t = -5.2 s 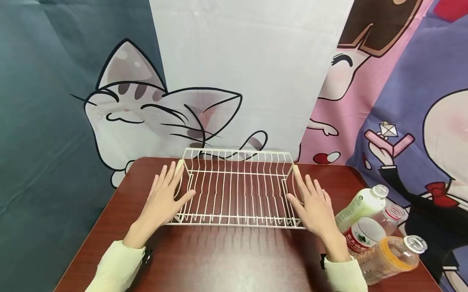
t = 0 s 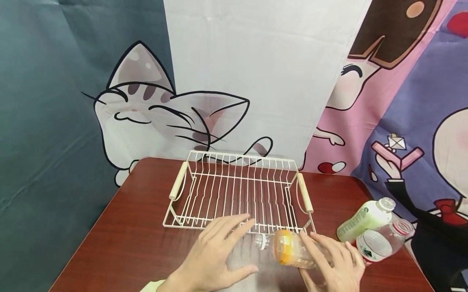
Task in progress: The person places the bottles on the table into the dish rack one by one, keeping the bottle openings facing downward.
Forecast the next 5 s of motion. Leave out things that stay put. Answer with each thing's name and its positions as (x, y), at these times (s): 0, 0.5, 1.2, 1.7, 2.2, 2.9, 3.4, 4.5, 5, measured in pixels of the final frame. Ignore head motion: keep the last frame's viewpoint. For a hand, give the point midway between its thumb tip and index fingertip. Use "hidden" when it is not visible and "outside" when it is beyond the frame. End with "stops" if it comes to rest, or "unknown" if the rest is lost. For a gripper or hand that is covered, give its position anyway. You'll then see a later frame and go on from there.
clear bottle with orange label: (300, 251) (289, 253) (287, 256) (287, 256) (283, 237) (278, 220) (269, 214) (268, 175) (248, 161)
left hand: (255, 245) (266, 259) (265, 259) (265, 260) (253, 245) (247, 236) (242, 232) (179, 198) (180, 199)
right hand: (302, 251) (285, 252) (279, 257) (278, 256) (296, 277) (303, 216) (286, 199) (287, 154) (262, 133)

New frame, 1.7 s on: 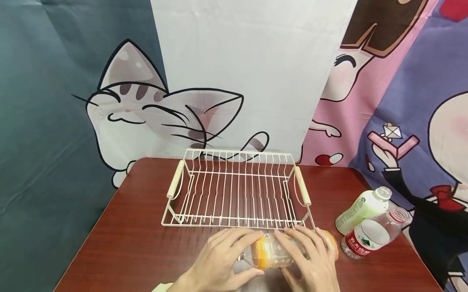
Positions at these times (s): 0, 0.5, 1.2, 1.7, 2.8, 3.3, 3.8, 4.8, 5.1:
clear bottle with orange label: (285, 250) (281, 231) (276, 214) (266, 209) (264, 170) (242, 157) (224, 146) (208, 154) (205, 157)
left hand: (263, 255) (251, 240) (245, 232) (240, 228) (176, 197) stops
right hand: (276, 251) (294, 270) (300, 210) (282, 194) (282, 149) (256, 128) (231, 117) (213, 130) (210, 133)

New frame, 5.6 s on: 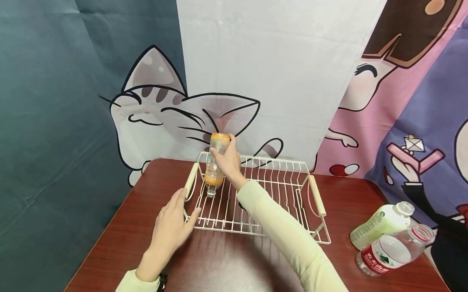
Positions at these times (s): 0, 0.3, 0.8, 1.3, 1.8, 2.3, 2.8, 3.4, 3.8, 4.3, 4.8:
right hand: (220, 140) (219, 141) (219, 145) (219, 147) (217, 148) (216, 149) (219, 145) (228, 143) (241, 160) (286, 193) (321, 216)

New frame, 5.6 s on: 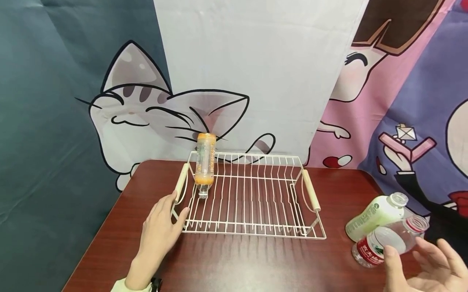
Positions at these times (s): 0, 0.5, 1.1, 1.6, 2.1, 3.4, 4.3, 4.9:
clear bottle with red and white label: (387, 243) (387, 243) (386, 243) (384, 243) (383, 243) (348, 227) (317, 230) (295, 234)
left hand: (181, 201) (180, 201) (180, 201) (180, 201) (180, 201) (187, 203) (253, 233) (265, 238)
right hand: (421, 245) (428, 244) (395, 237) (393, 237) (391, 239) (354, 226) (306, 230) (286, 235)

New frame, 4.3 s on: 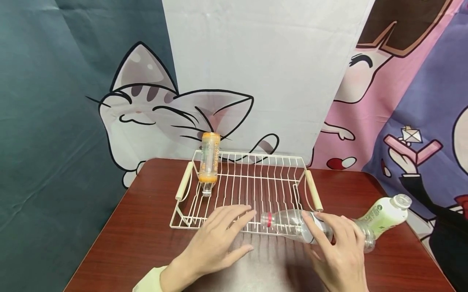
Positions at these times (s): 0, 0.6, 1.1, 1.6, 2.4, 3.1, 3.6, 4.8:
clear bottle with red and white label: (317, 228) (296, 232) (288, 234) (282, 223) (284, 215) (281, 209) (284, 200) (271, 156)
left hand: (255, 230) (266, 236) (263, 235) (254, 228) (248, 222) (249, 227) (216, 217) (190, 209)
right hand: (306, 229) (286, 233) (279, 235) (296, 233) (300, 215) (297, 203) (294, 190) (274, 140)

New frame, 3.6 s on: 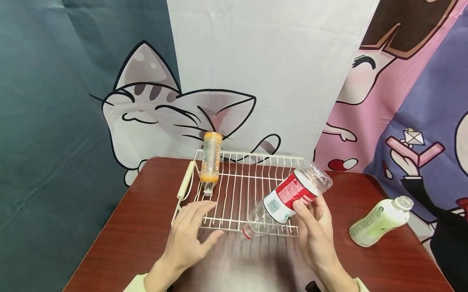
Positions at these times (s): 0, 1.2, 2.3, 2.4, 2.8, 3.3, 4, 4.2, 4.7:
clear bottle with red and white label: (285, 200) (274, 156) (244, 148) (242, 148) (238, 151) (234, 159) (233, 164) stops
left hand: (218, 216) (191, 208) stops
right hand: (296, 191) (276, 140) (243, 131) (242, 132) (239, 134) (234, 142) (233, 149) stops

